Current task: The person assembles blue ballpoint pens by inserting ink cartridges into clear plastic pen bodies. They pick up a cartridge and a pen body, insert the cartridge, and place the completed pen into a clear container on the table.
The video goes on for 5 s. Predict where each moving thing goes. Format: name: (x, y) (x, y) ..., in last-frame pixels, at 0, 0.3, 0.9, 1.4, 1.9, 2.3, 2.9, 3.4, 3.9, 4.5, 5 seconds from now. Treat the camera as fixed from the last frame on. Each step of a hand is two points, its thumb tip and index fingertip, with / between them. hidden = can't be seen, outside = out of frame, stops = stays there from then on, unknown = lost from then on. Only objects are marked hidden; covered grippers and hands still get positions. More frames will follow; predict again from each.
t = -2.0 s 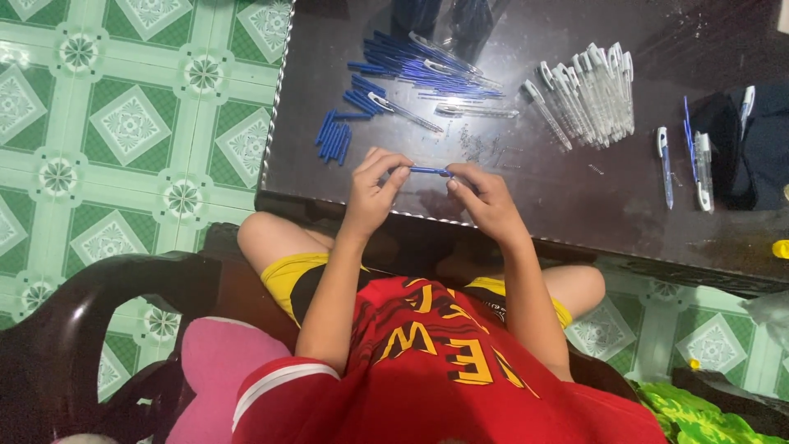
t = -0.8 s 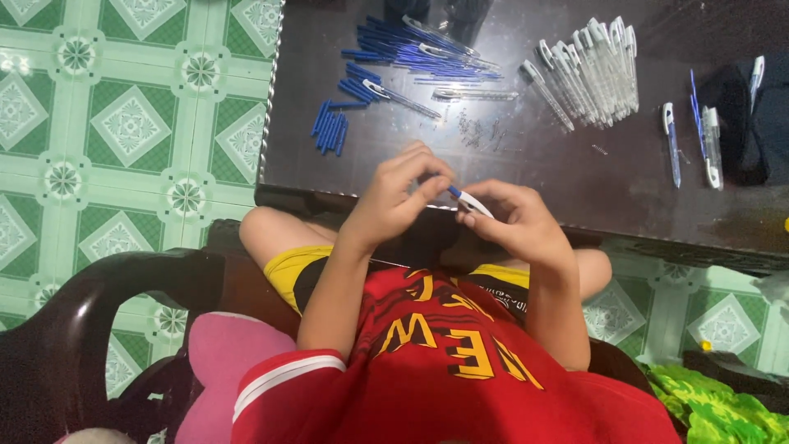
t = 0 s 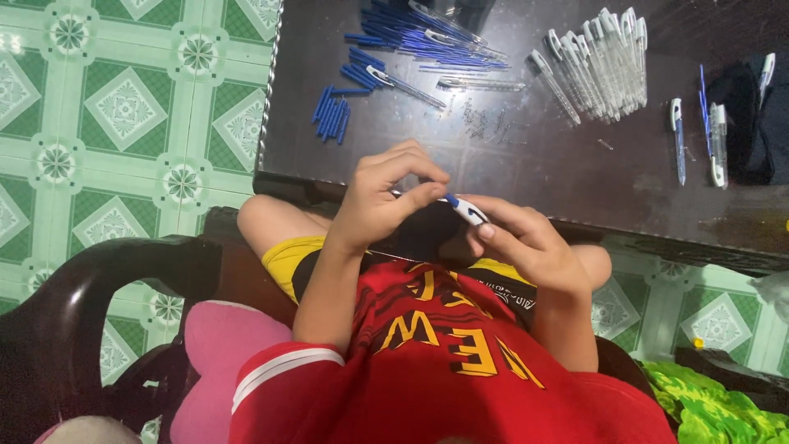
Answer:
clear pen with white clip and blue refill: (476, 218) (477, 224) (476, 213) (480, 188) (461, 97) (510, 110) (505, 81) (500, 94) (495, 77) (519, 87) (537, 105)
short blue pen plunger: (451, 200) (457, 206) (456, 196) (462, 165) (448, 128) (436, 97) (427, 68) hidden hidden (447, 54) (449, 84)
left hand: (449, 186)/(450, 185) (454, 195)/(435, 206) (454, 185)/(461, 198) (461, 174)/(474, 153) (426, 68)/(438, 63) (444, 98)/(446, 90) (404, 60)/(415, 64) (384, 59)/(394, 57) (403, 4)/(422, 2) (443, 48)/(444, 43) (451, 90)/(453, 81)
right hand: (485, 227)/(453, 202) (484, 234)/(457, 204) (481, 227)/(458, 196) (475, 201)/(460, 176) (484, 138)/(477, 101) (553, 123)/(549, 106) (563, 75)/(553, 82) (554, 89)/(537, 94) (538, 97)/(522, 93) (567, 98)/(549, 94) (611, 119)/(584, 112)

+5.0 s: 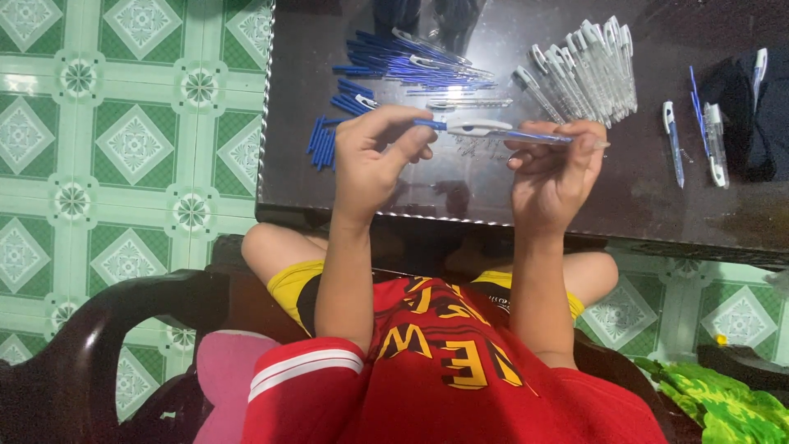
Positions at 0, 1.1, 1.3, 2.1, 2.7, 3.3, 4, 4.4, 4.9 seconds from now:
clear pen with white clip and blue refill: (520, 134) (544, 177) (548, 177) (553, 177) (564, 177) (579, 216) (587, 271) (514, 204) (500, 29)
short blue pen plunger: (430, 125) (440, 179) (450, 182) (445, 179) (465, 182) (468, 221) (455, 270) (414, 190) hidden
left hand: (432, 130)/(433, 121) (446, 184)/(447, 176) (448, 188)/(450, 172) (422, 169)/(418, 204) (448, 189)/(445, 174) (452, 231)/(452, 217) (453, 277)/(436, 263) (411, 194)/(406, 183) (485, 24)/(502, 9)
right hand: (597, 141)/(570, 134) (630, 170)/(597, 165) (630, 168)/(597, 166) (644, 173)/(609, 168) (661, 171)/(618, 168) (673, 215)/(636, 210) (706, 281)/(663, 258) (557, 218)/(557, 205) (481, 37)/(487, 35)

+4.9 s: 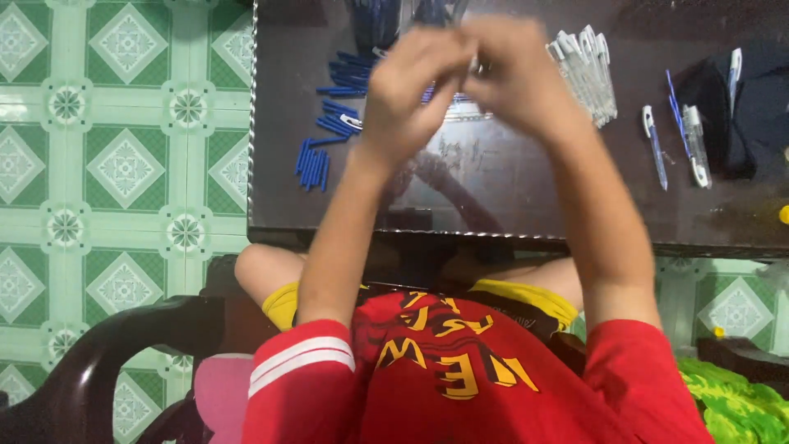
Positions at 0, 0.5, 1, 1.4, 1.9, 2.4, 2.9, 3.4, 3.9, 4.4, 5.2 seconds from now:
clear pen body with white clip: (529, 115) (529, 115) (529, 115) (531, 104) (511, 161) (501, 172) (459, 204) (455, 212) (439, 215) (362, 222) (391, 209)
left hand: (458, 63)/(472, 51) (304, 164)/(302, 156) (336, 181)/(325, 178) (339, 178)/(334, 179) (341, 182)/(338, 185) (462, 189)/(454, 173) (431, 183)/(429, 175) (434, 187)/(431, 181) (420, 197)/(424, 193) (345, 210)/(335, 188) (386, 206)/(383, 185)

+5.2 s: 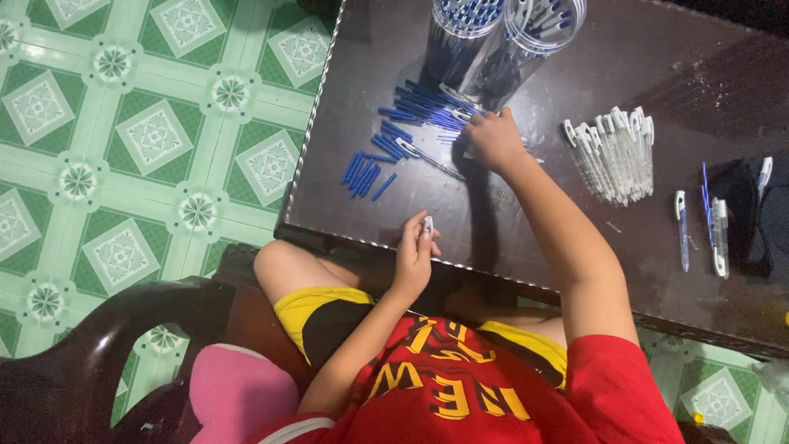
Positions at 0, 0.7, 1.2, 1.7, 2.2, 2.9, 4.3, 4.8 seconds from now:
clear pen body with white clip: (425, 234) (439, 244) (459, 277) (472, 284) (481, 291) (447, 266) (443, 260) (455, 270)
thin blue ink cartridge: hidden (492, 219) (518, 257) (539, 266) (543, 278) (462, 254) (458, 245) (471, 256)
short blue pen plunger: (383, 186) (383, 186) (383, 186) (383, 186) (383, 186) (383, 186) (484, 215) (498, 219)
left hand: (423, 231)/(424, 211) (440, 243)/(450, 224) (460, 276)/(479, 265) (474, 285)/(494, 276) (482, 288)/(502, 279) (446, 264)/(461, 249) (442, 261)/(455, 242) (451, 269)/(469, 253)
right hand: (474, 140)/(471, 133) (536, 206)/(539, 205) (559, 245)/(562, 244) (592, 256)/(596, 254) (605, 270)/(607, 266) (464, 254)/(466, 252) (481, 223)/(492, 208) (488, 233)/(515, 201)

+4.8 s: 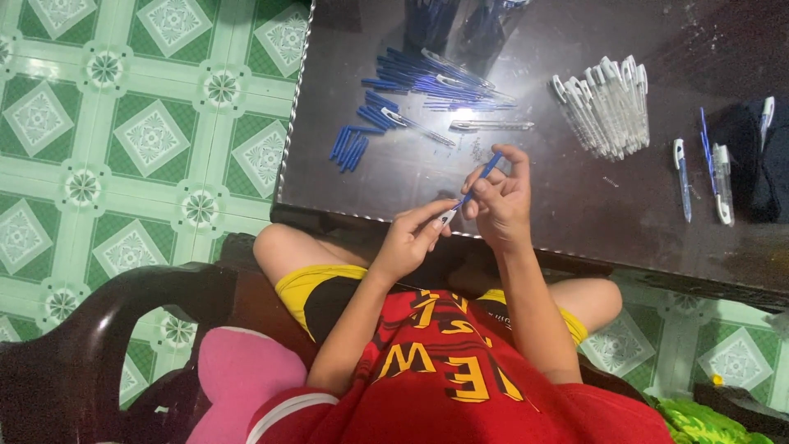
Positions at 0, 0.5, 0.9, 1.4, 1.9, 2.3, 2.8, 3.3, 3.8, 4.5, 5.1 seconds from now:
clear pen body with white clip: (444, 221) (450, 224) (453, 226) (455, 229) (450, 231) (460, 237) (472, 18) hidden hidden hidden hidden
short blue pen plunger: (486, 171) (494, 176) (500, 176) (491, 190) (468, 205) (478, 209) hidden hidden hidden hidden hidden
clear pen body with white clip: hidden hidden hidden hidden hidden (575, 111) (575, 111) (575, 111) (575, 111) (572, 118) (414, 173)
left hand: (440, 220)/(456, 203) (445, 223)/(462, 205) (449, 227)/(467, 209) (449, 230)/(466, 211) (448, 220)/(464, 204) (454, 224)/(476, 212) (480, 31)/outside outside outside (481, 114)/(476, 106) (427, 176)/(426, 162)
right hand: (473, 180)/(499, 146) (480, 184)/(508, 150) (490, 184)/(515, 151) (486, 192)/(504, 164) (469, 198)/(466, 197) (492, 205)/(487, 191) (580, 267)/(595, 252) (591, 253)/(579, 261) (583, 147)/(593, 134) (573, 162)/(581, 162) (511, 172)/(520, 158)

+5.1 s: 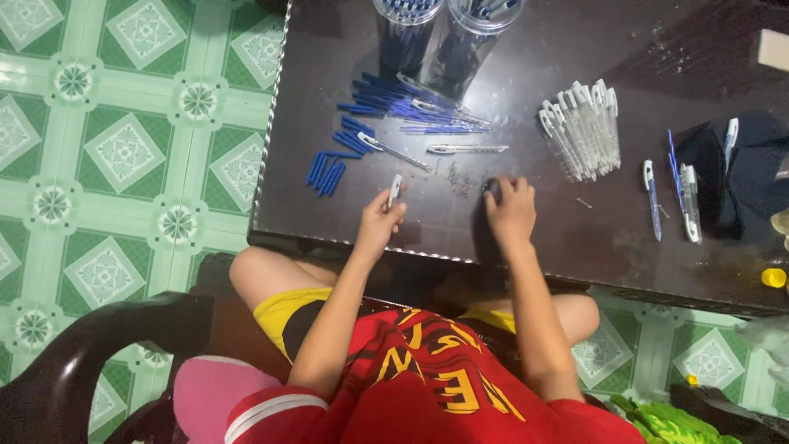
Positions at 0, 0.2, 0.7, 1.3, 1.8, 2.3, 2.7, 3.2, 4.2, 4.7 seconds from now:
clear pen body with white clip: (393, 197) (398, 209) (425, 218) (417, 221) (377, 211) (365, 204) (368, 203) (365, 203) (378, 205) (385, 220)
thin blue ink cartridge: hidden hidden hidden hidden hidden hidden hidden hidden (437, 170) (438, 192)
left hand: (406, 200)/(404, 185) (412, 214)/(413, 204) (436, 220)/(441, 194) (424, 222)/(429, 196) (385, 213)/(384, 187) (373, 205)/(372, 179) (376, 203)/(376, 178) (374, 203)/(373, 180) (387, 210)/(386, 180) (389, 230)/(391, 204)
right hand: (488, 193)/(497, 180) (490, 187)/(490, 178) (462, 193)/(462, 184) (438, 200)/(438, 192) (396, 189)/(388, 181) (404, 127)/(405, 125) (409, 124)/(407, 112) (410, 125)/(409, 119) (471, 149)/(479, 145) (466, 175)/(473, 171)

